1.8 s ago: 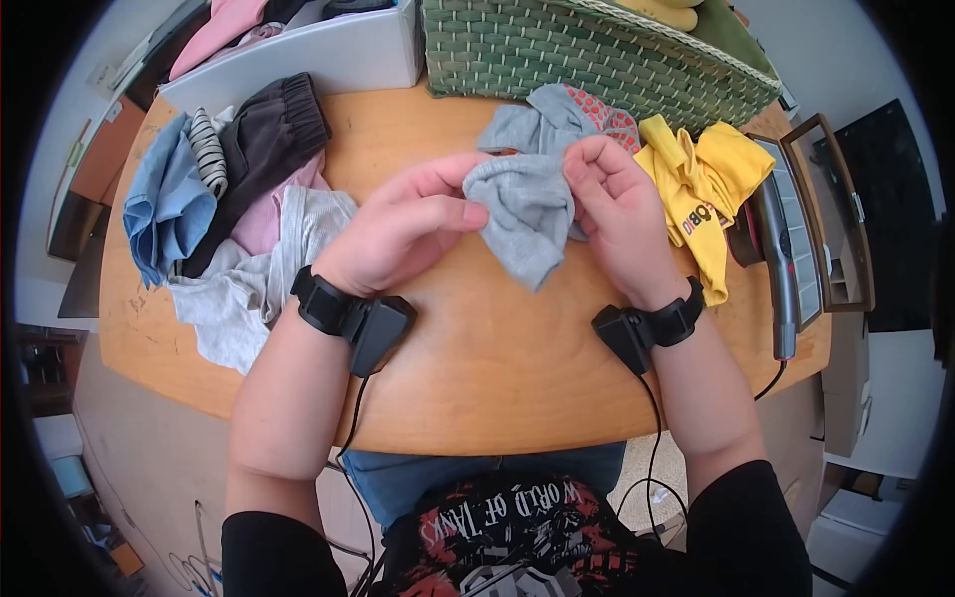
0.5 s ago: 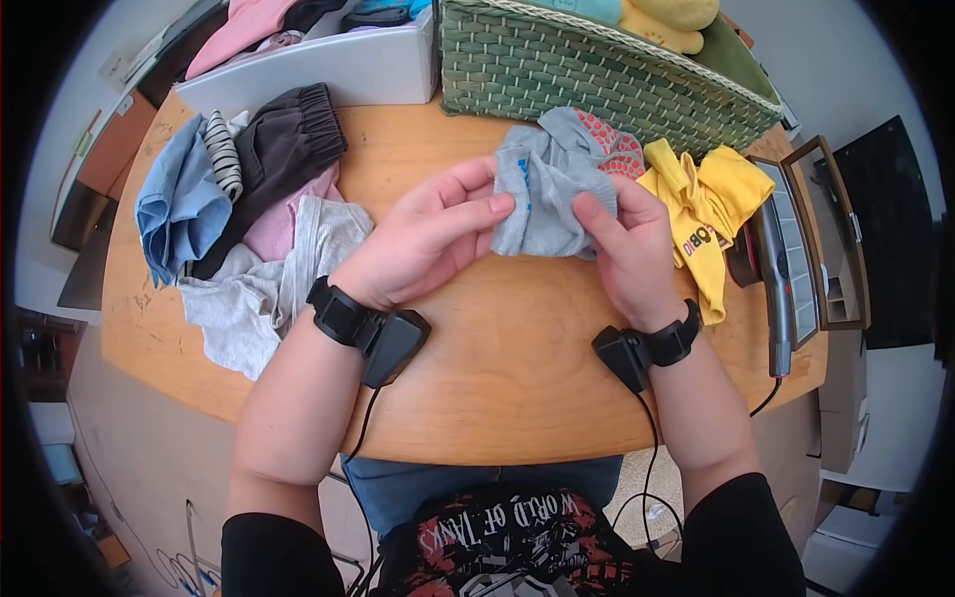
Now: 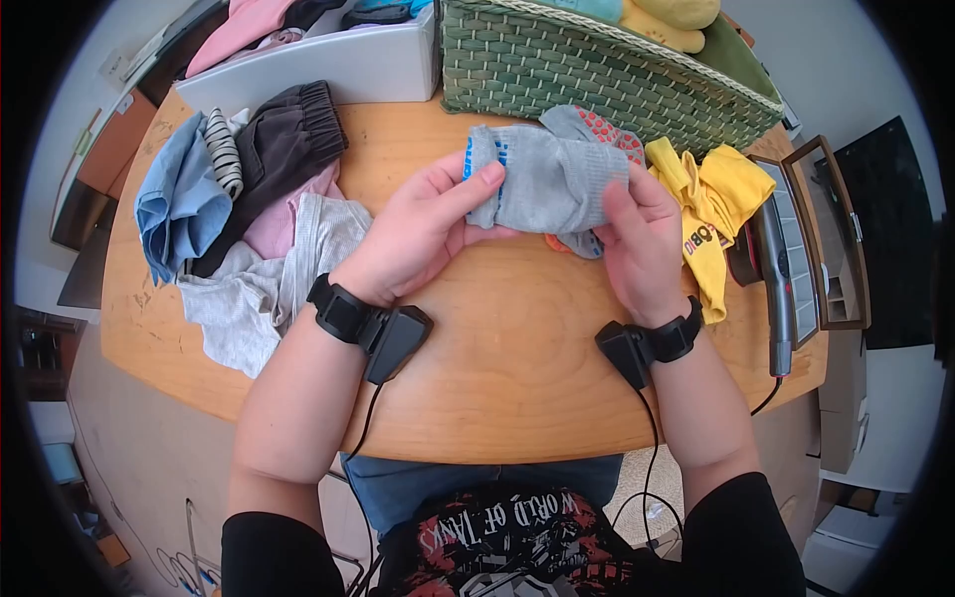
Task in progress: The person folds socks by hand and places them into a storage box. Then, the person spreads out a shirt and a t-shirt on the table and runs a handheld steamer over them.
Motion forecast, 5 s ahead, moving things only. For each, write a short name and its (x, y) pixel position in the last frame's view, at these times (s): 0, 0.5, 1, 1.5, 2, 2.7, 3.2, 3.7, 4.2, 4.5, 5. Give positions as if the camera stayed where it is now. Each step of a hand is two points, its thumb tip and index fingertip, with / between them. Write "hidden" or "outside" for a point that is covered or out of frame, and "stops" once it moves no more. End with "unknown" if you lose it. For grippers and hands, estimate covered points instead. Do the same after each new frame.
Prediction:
grey sock with blue lettering: (545, 182) (526, 233) (526, 252) (559, 218) (557, 209) (552, 226) (545, 228) (544, 216) (542, 215) (541, 234) (552, 211)
left hand: (492, 168)/(522, 163) (522, 216)/(535, 206) (536, 241)/(526, 212) (557, 286)/(569, 231) (546, 241)/(559, 192) (527, 205)/(531, 165) (498, 211)/(524, 179) (511, 200)/(525, 165) (519, 201)/(528, 186) (530, 217)/(530, 212) (522, 206)/(525, 199)
right hand: (601, 178)/(583, 159) (647, 173)/(615, 183) (559, 225)/(555, 208) (594, 177)/(583, 169) (597, 176)/(587, 163) (581, 187)/(574, 160) (598, 191)/(572, 158) (573, 199)/(566, 159) (573, 195)/(566, 171) (562, 204)/(550, 179) (578, 198)/(572, 160)

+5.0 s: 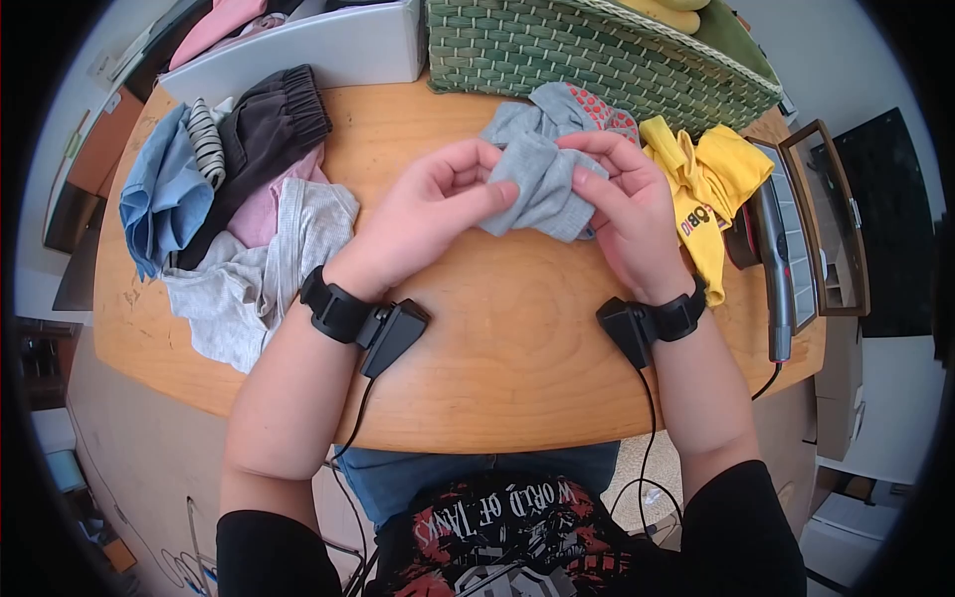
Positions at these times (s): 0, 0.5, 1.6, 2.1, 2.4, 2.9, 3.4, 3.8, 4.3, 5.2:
grey sock with blue lettering: (543, 188) (548, 195) (526, 159) (547, 180) (558, 180) (540, 167) (541, 179) (539, 195) (544, 192) (546, 187)
left hand: (512, 183)/(514, 176) (521, 203)/(534, 164) (489, 161)/(502, 136) (514, 180)/(531, 149) (525, 191)/(538, 162) (499, 154)/(492, 134) (513, 169)/(512, 140) (526, 202)/(528, 171) (522, 194)/(525, 162) (512, 170)/(518, 152)
right hand: (571, 175)/(564, 136) (544, 199)/(556, 151) (603, 144)/(582, 148) (583, 179)/(547, 155) (582, 168)/(555, 146) (559, 189)/(547, 151) (529, 231)/(548, 118) (519, 245)/(539, 137) (522, 239)/(554, 129) (521, 228)/(551, 139)

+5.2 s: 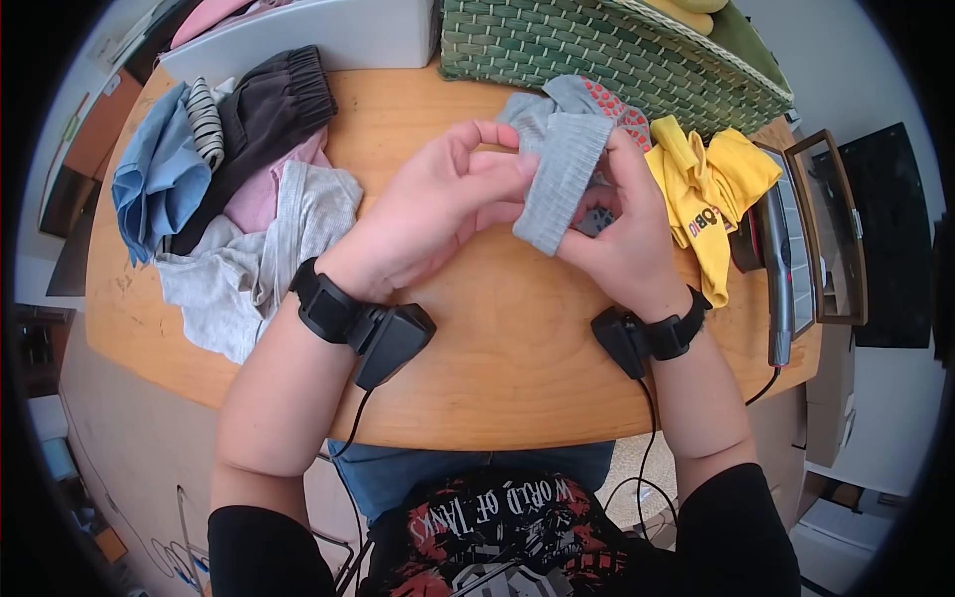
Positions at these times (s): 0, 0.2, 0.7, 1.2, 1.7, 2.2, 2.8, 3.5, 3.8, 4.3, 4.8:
grey sock with blue lettering: (561, 181) (549, 186) (532, 208) (538, 209) (545, 203) (547, 200) (548, 206) (549, 212) (550, 207) (553, 201) (556, 193)
left hand: (528, 161)/(533, 143) (518, 139)/(530, 154) (516, 167)/(516, 177) (533, 183)/(522, 189) (531, 211)/(534, 183) (537, 211)/(543, 186) (538, 215)/(545, 191) (539, 228)/(549, 197) (540, 206)/(550, 189) (553, 195)/(538, 192) (558, 207)/(557, 179)
right hand: (534, 221)/(567, 131) (533, 230)/(560, 128) (517, 255)/(542, 150) (530, 259)/(544, 167) (534, 249)/(554, 166) (543, 247)/(557, 162) (546, 245)/(570, 166) (543, 253)/(561, 151) (543, 247)/(571, 140) (548, 242)/(567, 145) (554, 223)/(581, 135)

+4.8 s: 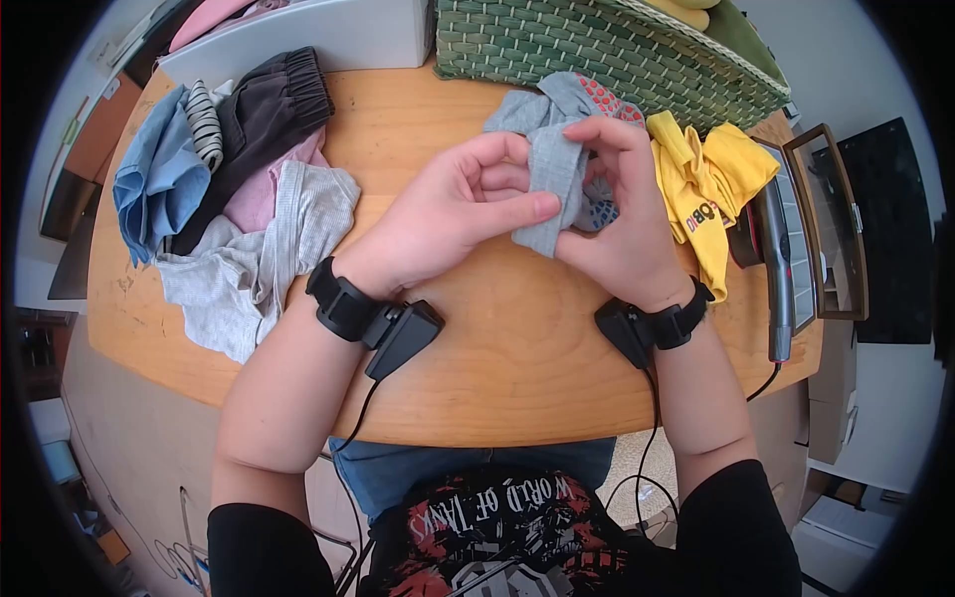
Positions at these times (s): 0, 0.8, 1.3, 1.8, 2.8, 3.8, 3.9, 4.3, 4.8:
grey sock with blue lettering: (551, 188) (552, 165) (554, 181) (554, 194) (529, 191) (530, 177) (532, 181) (542, 168) (553, 168)
left hand: (553, 202)/(551, 174) (533, 191)/(537, 155) (532, 216)/(540, 175) (529, 224)/(542, 187) (526, 223)/(541, 170) (501, 189)/(518, 146) (497, 190)/(517, 149) (509, 189)/(524, 141) (512, 187)/(521, 148)
right hand: (550, 219)/(574, 130) (592, 163)/(594, 93) (601, 158)/(596, 118) (588, 179)/(593, 117) (558, 199)/(551, 149) (551, 189)/(545, 143) (559, 191)/(550, 147) (555, 182)/(551, 142) (568, 169)/(558, 141)

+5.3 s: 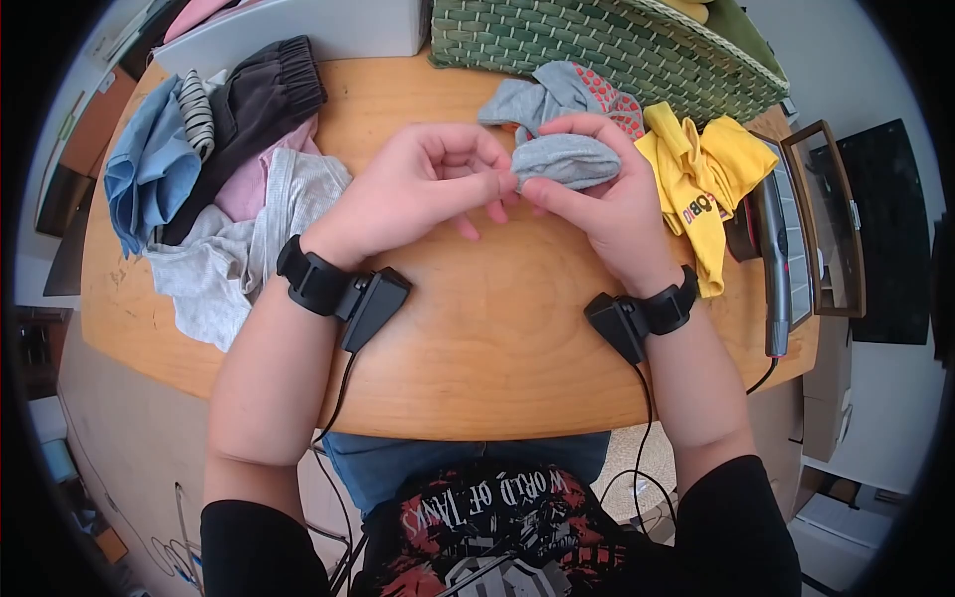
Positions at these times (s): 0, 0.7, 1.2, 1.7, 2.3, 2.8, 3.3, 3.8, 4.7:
grey sock with blue lettering: (566, 161) (570, 161) (548, 161) (541, 164) (539, 160) (538, 161) (540, 159) (558, 149) (540, 162)
left hand: (513, 178)/(511, 179) (509, 185)/(506, 186) (509, 163)/(512, 144) (509, 162)/(520, 145) (495, 159)/(499, 138) (495, 155)/(496, 136) (495, 151)/(493, 136) (485, 137)/(495, 122) (496, 149)/(492, 140)
right hand: (531, 187)/(547, 133) (536, 175)/(553, 139) (550, 163)/(541, 138) (539, 173)/(533, 141) (531, 178)/(531, 136) (536, 167)/(532, 139) (541, 165)/(536, 138) (561, 145)/(543, 130) (542, 168)/(532, 140)

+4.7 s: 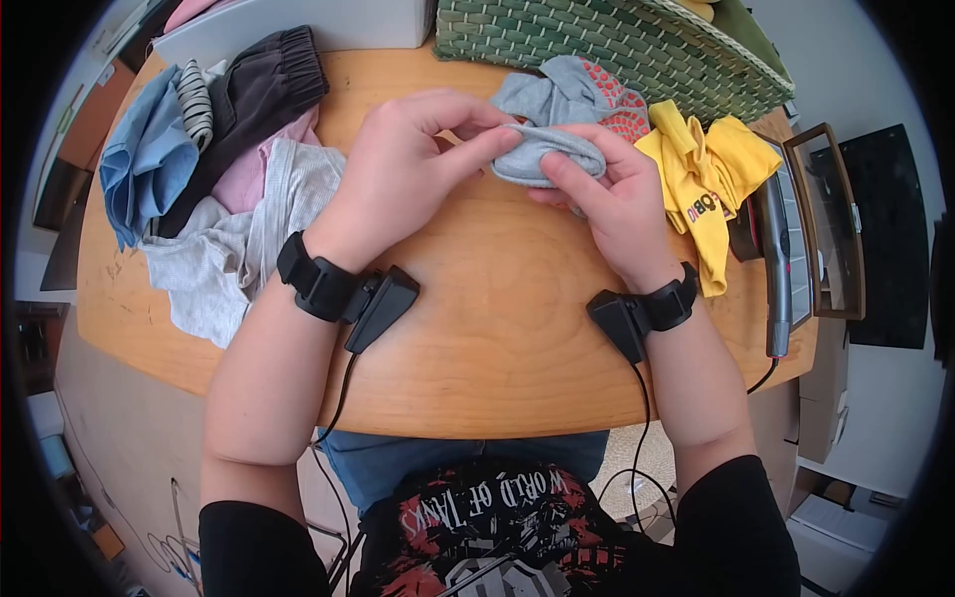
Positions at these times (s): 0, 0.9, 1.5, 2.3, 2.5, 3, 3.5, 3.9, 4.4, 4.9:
grey sock with blue lettering: (548, 157) (567, 149) (546, 139) (539, 152) (542, 156) (512, 207) (509, 219) (511, 204) (520, 155) (520, 159)
left hand: (503, 142)/(499, 133) (510, 165)/(522, 137) (505, 167)/(510, 129) (503, 157)/(514, 123) (500, 148)/(513, 129) (488, 220)/(505, 174) (484, 240)/(496, 201) (483, 226)/(492, 196) (509, 193)/(525, 129) (499, 175)/(512, 135)
right hand: (549, 163)/(540, 134) (574, 136)/(552, 135) (553, 174)/(570, 106) (565, 167)/(562, 123) (569, 159)/(560, 117) (529, 233)/(530, 189) (538, 248)/(532, 204) (544, 233)/(543, 198) (550, 177)/(547, 141) (556, 180)/(548, 137)

